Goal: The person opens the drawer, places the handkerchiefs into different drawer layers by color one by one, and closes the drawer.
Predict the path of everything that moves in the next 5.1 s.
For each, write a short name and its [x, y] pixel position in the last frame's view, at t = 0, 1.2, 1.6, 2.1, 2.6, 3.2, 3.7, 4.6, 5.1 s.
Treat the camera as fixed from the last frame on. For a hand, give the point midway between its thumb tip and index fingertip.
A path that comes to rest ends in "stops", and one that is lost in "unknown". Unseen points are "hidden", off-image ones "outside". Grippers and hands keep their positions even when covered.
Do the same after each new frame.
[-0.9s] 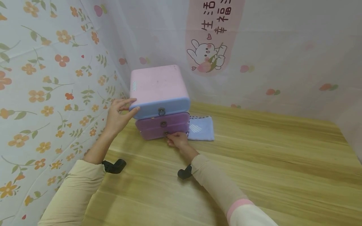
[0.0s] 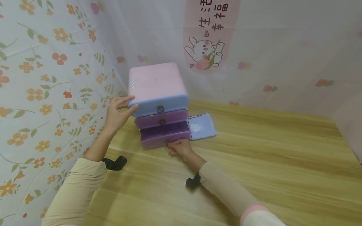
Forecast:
purple plastic drawer: [165, 136] [167, 146] stops
right hand: [170, 147] [173, 166] [174, 168] [180, 167] [190, 160] [199, 139] [210, 121] [216, 121] [216, 125]

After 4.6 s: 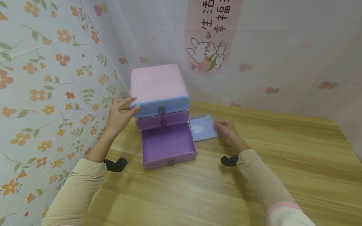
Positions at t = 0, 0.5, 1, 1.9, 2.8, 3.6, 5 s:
folded light blue handkerchief: [203, 128] [203, 128] [203, 127] [203, 129] [209, 139] [213, 153] [213, 152]
right hand: [217, 123] [217, 127] [216, 128] [216, 132] [222, 143] [227, 155] [224, 145]

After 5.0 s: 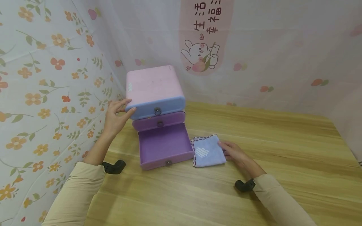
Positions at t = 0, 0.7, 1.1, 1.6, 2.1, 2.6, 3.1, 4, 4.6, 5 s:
folded light blue handkerchief: [208, 151] [208, 151] [208, 151] [211, 149] [213, 147] [214, 142] [210, 137] [184, 136] [171, 137] [166, 139]
right hand: [220, 144] [218, 147] [219, 148] [221, 146] [222, 142] [222, 136] [217, 130] [192, 128] [179, 130] [175, 134]

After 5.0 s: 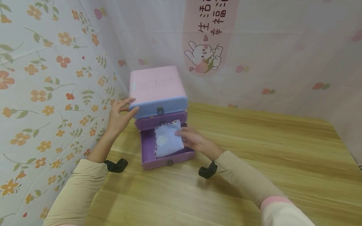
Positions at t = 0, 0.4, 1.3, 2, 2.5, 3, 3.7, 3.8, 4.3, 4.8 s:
right hand: [177, 134] [175, 136] [176, 133] [182, 132] [184, 129] [187, 128] [190, 133] [191, 134] [188, 151] [182, 166]

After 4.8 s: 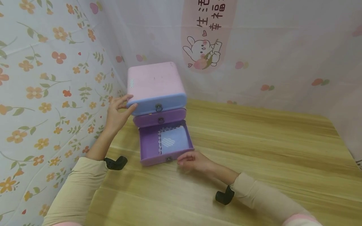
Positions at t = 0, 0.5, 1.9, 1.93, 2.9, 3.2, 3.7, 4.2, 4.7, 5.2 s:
purple plastic drawer: [166, 144] [166, 144] [166, 144] [166, 144] [166, 145] [165, 142] [164, 139] [164, 135] [163, 133] [163, 131]
right hand: [181, 163] [178, 166] [171, 164] [171, 164] [170, 162] [169, 158] [167, 150] [167, 143] [167, 139] [166, 135]

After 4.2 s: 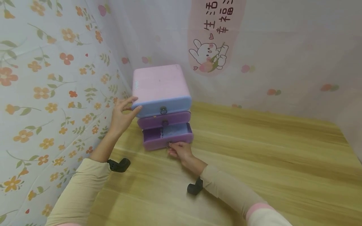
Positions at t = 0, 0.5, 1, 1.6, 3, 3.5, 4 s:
purple plastic drawer: [168, 138] [167, 136] [167, 133] stops
right hand: [171, 146] [171, 142] [170, 138] [170, 135] [171, 135] [176, 137] [187, 138]

